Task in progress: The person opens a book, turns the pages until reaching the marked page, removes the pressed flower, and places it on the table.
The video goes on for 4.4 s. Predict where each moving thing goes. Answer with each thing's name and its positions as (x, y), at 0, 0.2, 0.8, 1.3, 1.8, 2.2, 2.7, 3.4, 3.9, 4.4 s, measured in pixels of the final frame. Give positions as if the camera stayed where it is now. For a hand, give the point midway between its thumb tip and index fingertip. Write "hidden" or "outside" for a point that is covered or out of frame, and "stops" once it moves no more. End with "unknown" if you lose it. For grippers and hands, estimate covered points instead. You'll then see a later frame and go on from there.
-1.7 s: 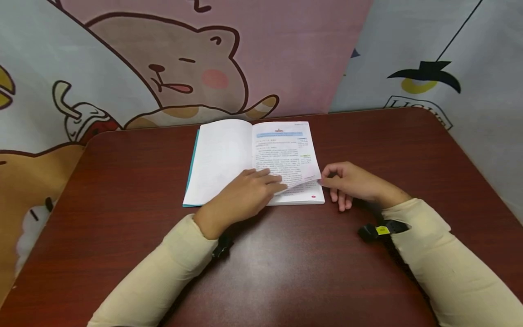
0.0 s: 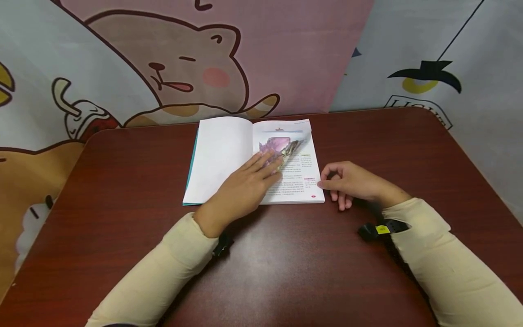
left hand: (279, 178) (277, 177) (274, 173) (270, 173) (268, 174) (264, 174) (268, 175) (282, 185) stops

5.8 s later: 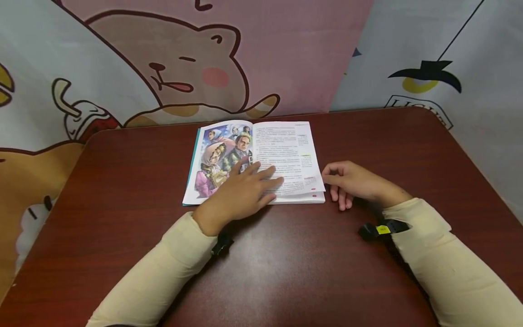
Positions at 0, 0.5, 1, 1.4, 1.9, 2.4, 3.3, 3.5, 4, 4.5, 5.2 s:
left hand: (284, 187) (285, 189) (284, 187) (287, 179) (289, 176) (286, 180) (283, 183) (283, 182) (281, 177) stops

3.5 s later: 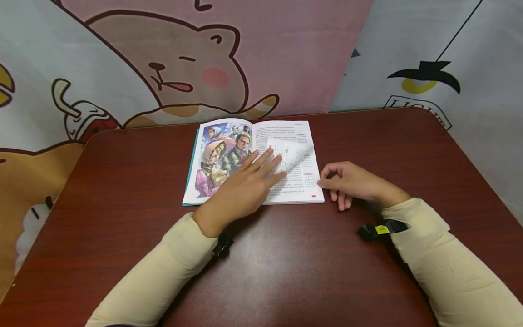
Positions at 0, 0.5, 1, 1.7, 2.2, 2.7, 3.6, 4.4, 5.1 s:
left hand: (283, 181) (281, 176) (280, 176) (277, 175) (273, 175) (270, 173) (267, 176) (262, 174) (268, 176)

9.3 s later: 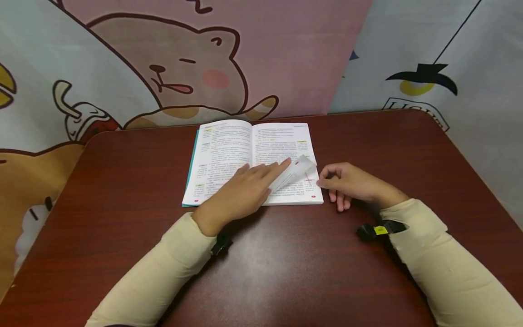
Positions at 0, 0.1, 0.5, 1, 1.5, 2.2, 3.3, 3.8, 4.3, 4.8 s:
left hand: (285, 176) (285, 175) (285, 179) (284, 183) (283, 178) (278, 181) (270, 175) (267, 173) (262, 173) (266, 176)

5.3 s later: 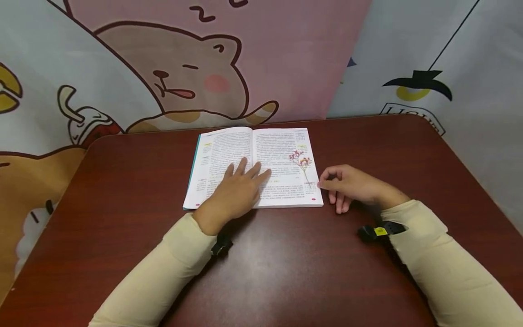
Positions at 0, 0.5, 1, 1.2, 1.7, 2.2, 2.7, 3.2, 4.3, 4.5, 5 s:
pink pressed flower: (302, 165) (302, 165) (302, 165) (302, 164) (302, 164) (305, 165) (306, 166) (307, 165) (321, 157) (323, 156) (327, 159)
right hand: (326, 185) (323, 166) (317, 164) (317, 165) (316, 165) (317, 165) (318, 166) (319, 165) (334, 154) (336, 154) (340, 158)

